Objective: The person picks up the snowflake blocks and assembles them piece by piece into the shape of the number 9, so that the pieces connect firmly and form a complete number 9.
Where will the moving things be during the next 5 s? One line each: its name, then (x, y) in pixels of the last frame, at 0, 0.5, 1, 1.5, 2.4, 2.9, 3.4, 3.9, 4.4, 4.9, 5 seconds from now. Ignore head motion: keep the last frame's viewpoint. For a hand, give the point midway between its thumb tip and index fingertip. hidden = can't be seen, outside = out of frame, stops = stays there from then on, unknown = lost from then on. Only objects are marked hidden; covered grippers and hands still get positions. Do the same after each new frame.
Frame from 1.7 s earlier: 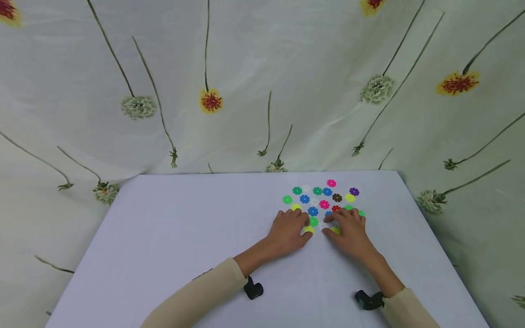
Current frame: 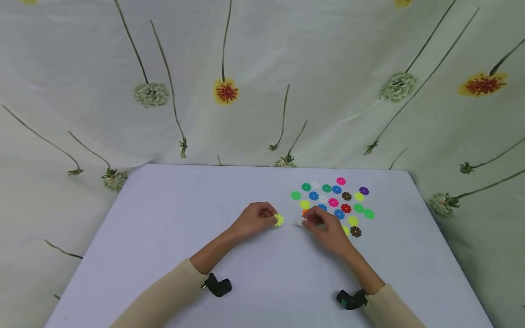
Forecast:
yellow snowflake block: (279, 220) (271, 219) (273, 219) (273, 225) (274, 227) (275, 234) (273, 237) stops
white snowflake block: (300, 221) (284, 219) (283, 216) (280, 221) (279, 223) (281, 226) (278, 229) stops
orange snowflake block: (304, 213) (304, 213) (304, 213) (304, 213) (304, 213) (304, 213) (304, 213) (304, 213) (306, 213) (297, 219) (296, 220)
left hand: (267, 218) (260, 218) (261, 217) (261, 223) (262, 223) (268, 221) (267, 227) (261, 230) stops
right hand: (293, 220) (276, 219) (274, 217) (270, 222) (271, 224) (277, 229) (286, 220) (299, 213) (297, 212) (290, 216) (288, 218)

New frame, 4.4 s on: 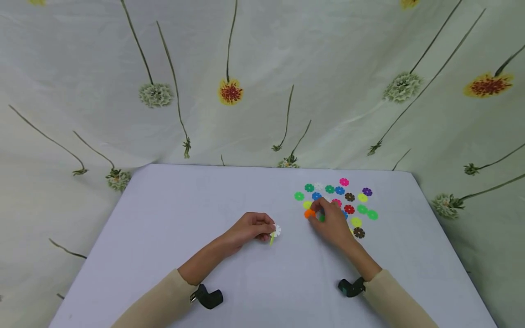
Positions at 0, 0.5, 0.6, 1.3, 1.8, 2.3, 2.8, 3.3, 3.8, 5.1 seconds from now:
orange snowflake block: (309, 214) (301, 220) (299, 221) (286, 228) (285, 229) (288, 231) (284, 228) stops
light green snowflake block: (322, 218) (322, 218) (322, 218) (322, 218) (322, 218) (322, 218) (322, 218) (322, 218) (326, 220) (294, 225)
right hand: (301, 213) (293, 217) (291, 218) (278, 225) (277, 227) (279, 229) (294, 223) (314, 219) (316, 219) (284, 220)

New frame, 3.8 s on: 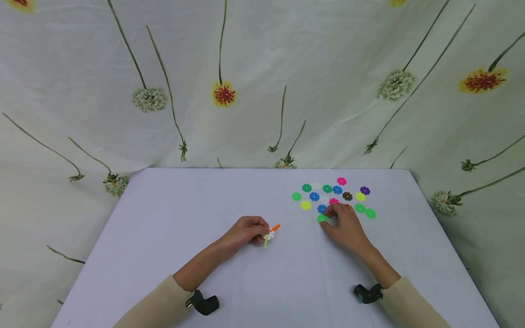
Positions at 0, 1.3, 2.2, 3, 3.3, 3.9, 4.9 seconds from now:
yellow snowflake block: (266, 242) (268, 245) (267, 246) (272, 244) (273, 245) (275, 252) (276, 252)
light green snowflake block: (322, 220) (289, 226) (285, 228) (287, 224) (285, 223) (284, 227) (279, 227)
left hand: (258, 232) (261, 234) (261, 235) (265, 232) (263, 233) (270, 226) (267, 227)
right hand: (313, 219) (280, 221) (276, 223) (278, 219) (279, 220) (277, 222) (287, 195)

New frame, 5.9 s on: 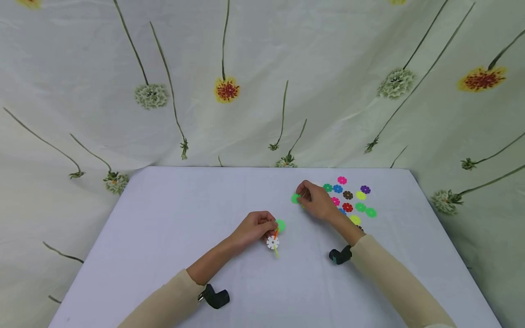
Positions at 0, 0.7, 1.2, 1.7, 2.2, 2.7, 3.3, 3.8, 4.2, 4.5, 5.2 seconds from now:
light green snowflake block: (295, 198) (291, 212) (289, 221) stops
yellow snowflake block: (305, 204) (305, 204) (305, 204) (305, 204) (305, 204) (305, 204) (305, 204) (306, 205) (304, 205) (300, 209) (294, 216)
right hand: (287, 196) (283, 210) (281, 220) (279, 221) (281, 225) (281, 222) (298, 207) (296, 204) (294, 204) (291, 206) (285, 212)

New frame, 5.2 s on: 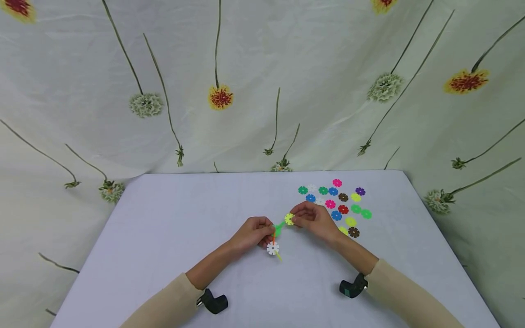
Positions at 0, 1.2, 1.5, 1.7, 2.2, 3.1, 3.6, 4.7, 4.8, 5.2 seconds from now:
yellow snowflake block: (279, 257) (285, 260) (289, 262) (288, 266) (286, 268) stops
white snowflake block: (273, 248) (279, 253) (280, 256) (279, 261) (278, 262) stops
orange snowflake block: (274, 239) (279, 244) (280, 246) (278, 251) (276, 252) stops
light green snowflake block: (277, 231) (281, 235) (277, 236) (274, 241) (273, 242) stops
light green snowflake block: (281, 226) (283, 229) (280, 230) (278, 233) (276, 235) stops
yellow snowflake block: (290, 220) (287, 221) (285, 222) (283, 226) (281, 228) stops
light green snowflake block: (366, 214) (366, 214) (366, 214) (366, 214) (366, 214) (367, 213) (368, 213) (319, 211) (313, 213) (296, 222)
right hand: (282, 216) (280, 218) (277, 218) (276, 220) (278, 221) (328, 212) (356, 213) (312, 210) (306, 212) (289, 221)

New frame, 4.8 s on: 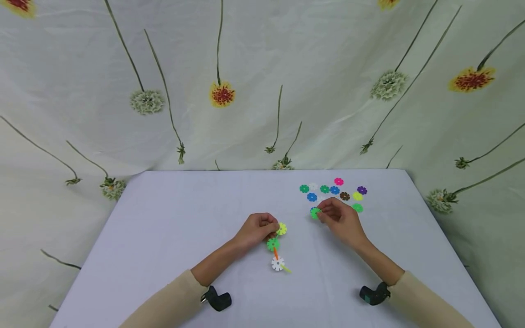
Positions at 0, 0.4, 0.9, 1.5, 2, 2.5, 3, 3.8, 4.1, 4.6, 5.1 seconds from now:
yellow snowflake block: (286, 269) (286, 269) (289, 270) (300, 270) (300, 268) (301, 263) (301, 266) stops
white snowflake block: (278, 263) (278, 264) (280, 264) (293, 267) (289, 266) (291, 261) (291, 265) stops
orange snowflake block: (276, 254) (276, 255) (276, 255) (288, 259) (285, 258) (286, 253) (285, 256) stops
light green snowflake block: (315, 212) (298, 221) (288, 226) (291, 225) (287, 226) (288, 222) (288, 225) stops
light green snowflake block: (358, 208) (358, 208) (358, 208) (358, 208) (358, 208) (358, 208) (359, 207) (335, 211) (321, 213) (304, 220) (296, 223)
right hand: (308, 211) (290, 220) (282, 226) (283, 225) (303, 218) (338, 208) (347, 206) (325, 208) (312, 211) (296, 217) (288, 219)

